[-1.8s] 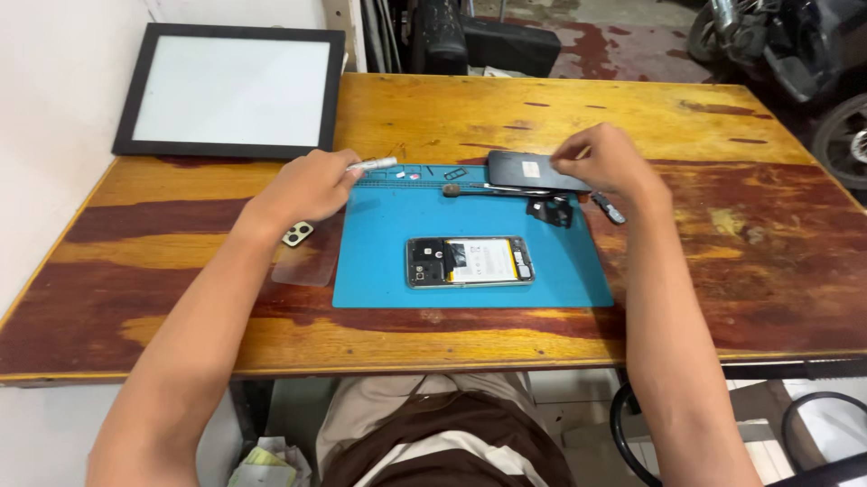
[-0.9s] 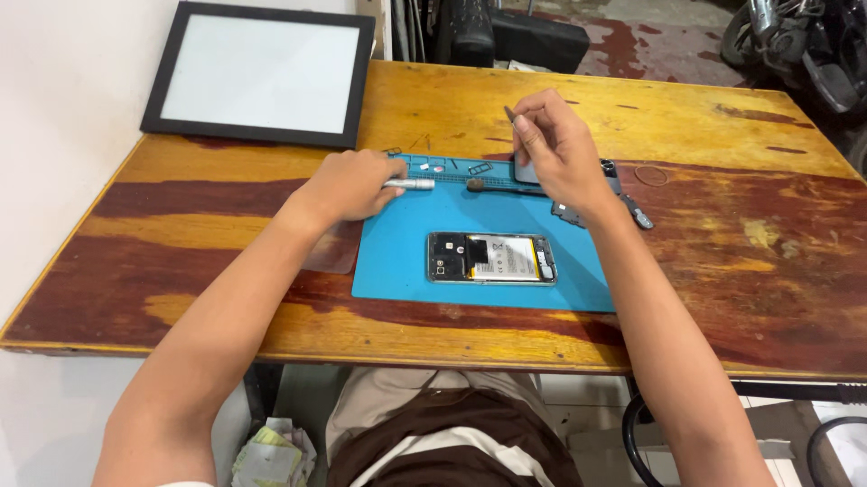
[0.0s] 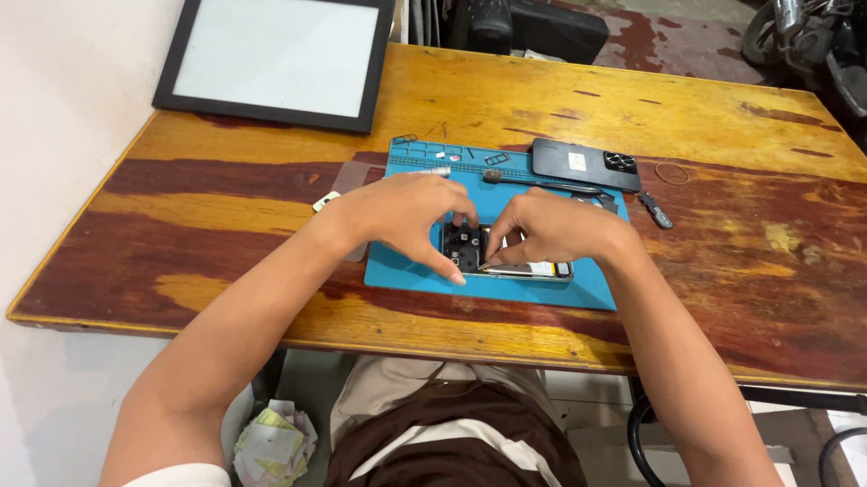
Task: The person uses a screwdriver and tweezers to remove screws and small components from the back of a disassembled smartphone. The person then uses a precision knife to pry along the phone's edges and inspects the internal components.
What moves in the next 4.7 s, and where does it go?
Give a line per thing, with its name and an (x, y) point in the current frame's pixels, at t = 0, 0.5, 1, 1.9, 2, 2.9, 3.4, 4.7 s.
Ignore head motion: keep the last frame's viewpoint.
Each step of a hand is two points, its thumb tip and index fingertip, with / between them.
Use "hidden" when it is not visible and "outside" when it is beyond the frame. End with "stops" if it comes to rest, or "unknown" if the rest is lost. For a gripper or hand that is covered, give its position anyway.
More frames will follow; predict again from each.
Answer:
silver precision screwdriver: (424, 172) (424, 172) (424, 172) (418, 178) (421, 176) (402, 128) (463, 151) (471, 215)
slim metal tweezers: (496, 256) (498, 253) (491, 250) (470, 255) (471, 253) (441, 168) (473, 190) (473, 190)
left hand: (453, 285)/(465, 227) (452, 284)/(466, 232) (455, 289)/(468, 236) (424, 194)/(417, 175) (422, 195)/(416, 174) (402, 133)/(391, 131) (458, 164)/(453, 153) (453, 261)/(439, 246)
right hand: (498, 263)/(490, 260) (491, 262)/(496, 262) (491, 270)/(482, 262) (481, 272)/(488, 265) (483, 272)/(492, 265) (444, 188)/(443, 179) (480, 198)/(472, 154) (451, 222)/(472, 221)

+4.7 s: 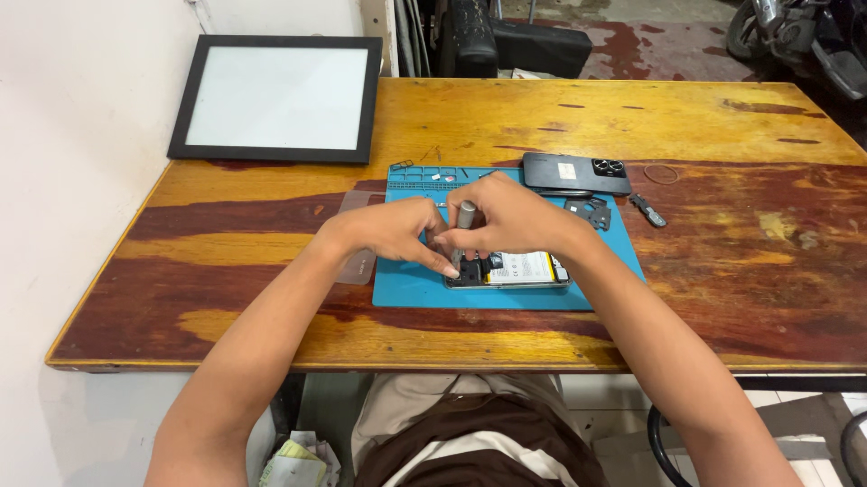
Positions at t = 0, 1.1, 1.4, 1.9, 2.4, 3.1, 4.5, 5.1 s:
silver precision screwdriver: (462, 233) (451, 246) (451, 248) (472, 228) (483, 221) stops
left hand: (451, 278)/(437, 265) (443, 227)/(439, 236) (444, 226)/(442, 232) (441, 265)/(438, 258) (441, 287)/(446, 284) (451, 276)/(438, 275) (443, 277)/(441, 279) (440, 275)/(438, 278)
right hand: (444, 241)/(465, 238) (437, 219)/(461, 225) (438, 215)/(462, 222) (466, 187)/(493, 207) (480, 173)/(502, 207) (479, 176)/(501, 207) stops

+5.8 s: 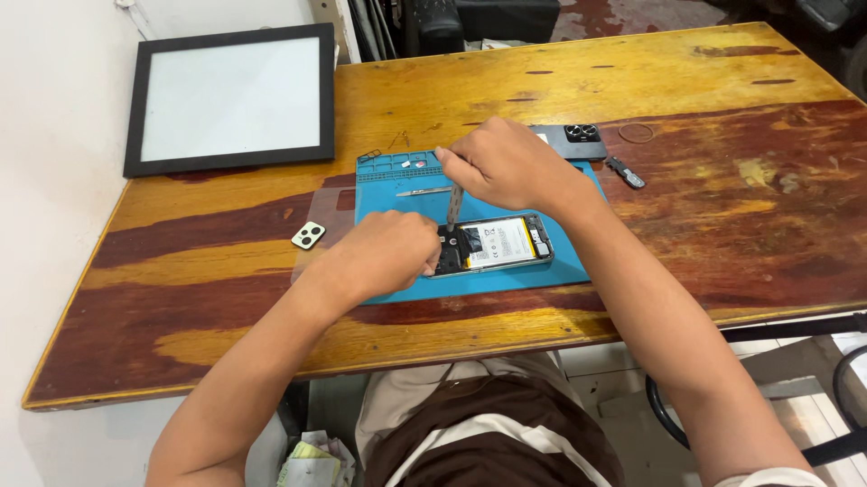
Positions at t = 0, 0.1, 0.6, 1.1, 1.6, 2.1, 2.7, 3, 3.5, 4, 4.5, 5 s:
silver precision screwdriver: (454, 202) (454, 201) (433, 227) (434, 225) (433, 224) (429, 222) (428, 223) (428, 223) (429, 223) (427, 224) (436, 212) (442, 207)
left hand: (421, 263)/(422, 269) (420, 264)/(420, 270) (413, 267)/(415, 253) (427, 261)/(417, 253) (427, 262)/(415, 252) (432, 251)/(411, 241) (434, 251)/(412, 239) (434, 252)/(409, 239) (435, 253)/(408, 239) (425, 245)/(391, 233) (409, 263)/(411, 248) (414, 270)/(419, 264)
right hand: (440, 154)/(476, 177) (439, 154)/(475, 177) (416, 188)/(451, 204) (417, 186)/(453, 202) (417, 186)/(450, 203) (414, 193)/(439, 205) (415, 190)/(440, 207) (414, 192)/(439, 206) (414, 194)/(437, 207) (411, 198)/(440, 204) (420, 173)/(451, 190) (427, 168)/(456, 190)

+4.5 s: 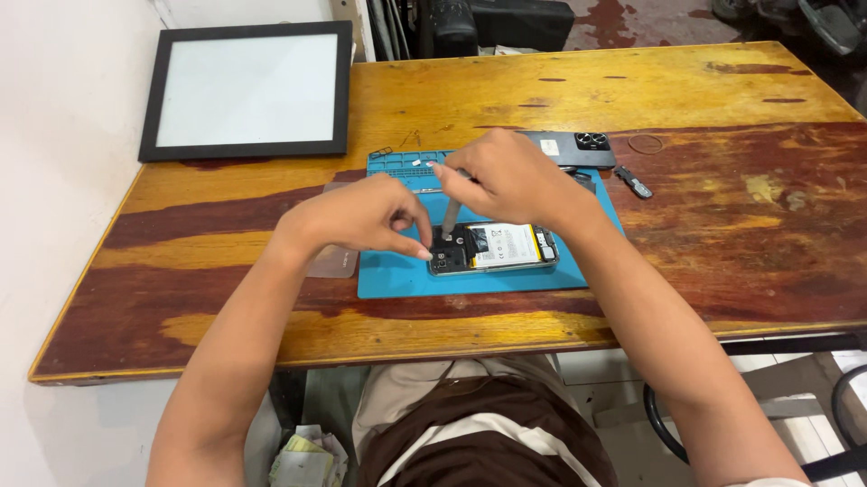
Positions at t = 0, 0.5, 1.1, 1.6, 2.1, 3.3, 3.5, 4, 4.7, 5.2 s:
left hand: (422, 261)/(424, 246) (426, 268)/(430, 263) (427, 256)/(426, 256) (420, 253)/(422, 256) (419, 257)/(422, 255) (424, 258)/(426, 265) (424, 259)/(425, 263) (422, 256)/(425, 255) (409, 233)/(414, 233) (400, 182)/(398, 178)

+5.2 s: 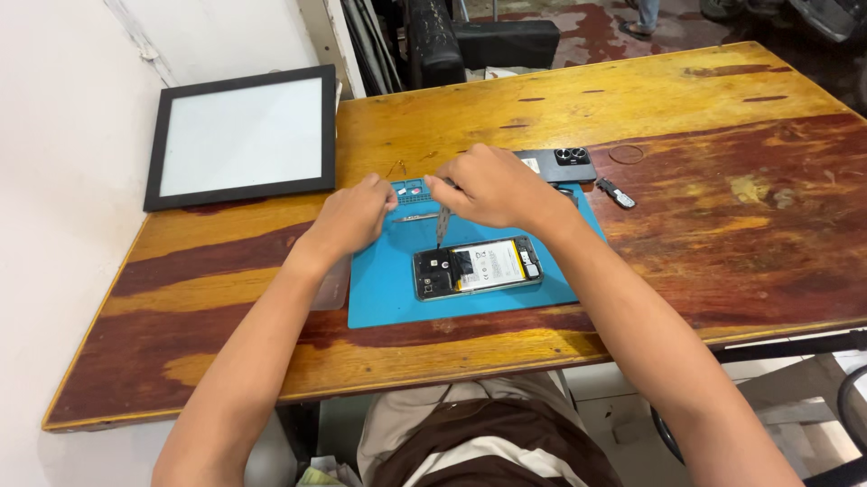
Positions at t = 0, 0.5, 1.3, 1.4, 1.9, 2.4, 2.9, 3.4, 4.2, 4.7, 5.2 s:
silver precision screwdriver: (444, 218) (428, 235) (419, 239) (418, 236) (418, 233) (417, 233) (417, 232) (418, 235) (421, 239) (424, 227) (442, 206)
left hand: (390, 203)/(388, 199) (395, 206)/(388, 195) (425, 241)/(435, 232) (426, 246)/(428, 234) (433, 254)/(425, 229) (441, 258)/(436, 231) (423, 249)/(413, 238) (426, 250)/(424, 239) (423, 257)/(418, 242) (408, 264)/(399, 255) (410, 277)/(414, 275)
right hand: (430, 181)/(455, 197) (413, 200)/(433, 209) (403, 202)/(434, 213) (402, 200)/(434, 211) (405, 203)/(428, 207) (404, 206)/(426, 211) (397, 210)/(427, 214) (400, 217)/(428, 216) (402, 209)/(432, 214) (410, 191)/(439, 200) (432, 163)/(457, 176)

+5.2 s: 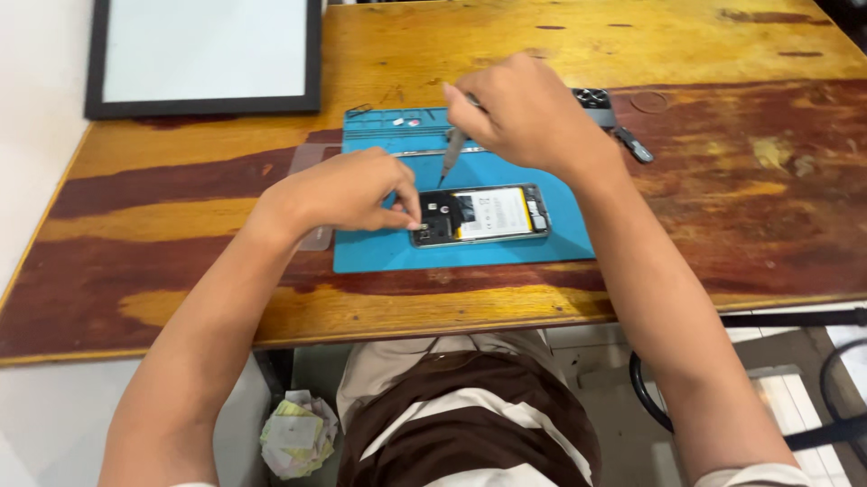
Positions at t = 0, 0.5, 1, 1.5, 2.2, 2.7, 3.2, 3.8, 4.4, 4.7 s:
silver precision screwdriver: (454, 149) (442, 157) (428, 179) (428, 181) (413, 183) (414, 184) (415, 182) (441, 130) (454, 103) (461, 106)
left hand: (410, 229)/(413, 226) (396, 264)/(408, 185) (396, 256)/(417, 191) (397, 253)/(419, 186) (411, 206)/(411, 192) (409, 207)/(405, 192) (410, 204)/(412, 194) (418, 185)/(417, 170) (385, 133)/(385, 130) (411, 181)/(398, 147)
right hand: (449, 94)/(475, 114) (429, 118)/(468, 131) (421, 145)/(459, 152) (416, 147)/(455, 151) (389, 161)/(417, 176) (387, 159)/(410, 171) (393, 160)/(417, 169) (442, 77)/(474, 111) (457, 48)/(492, 84) (455, 51)/(484, 84)

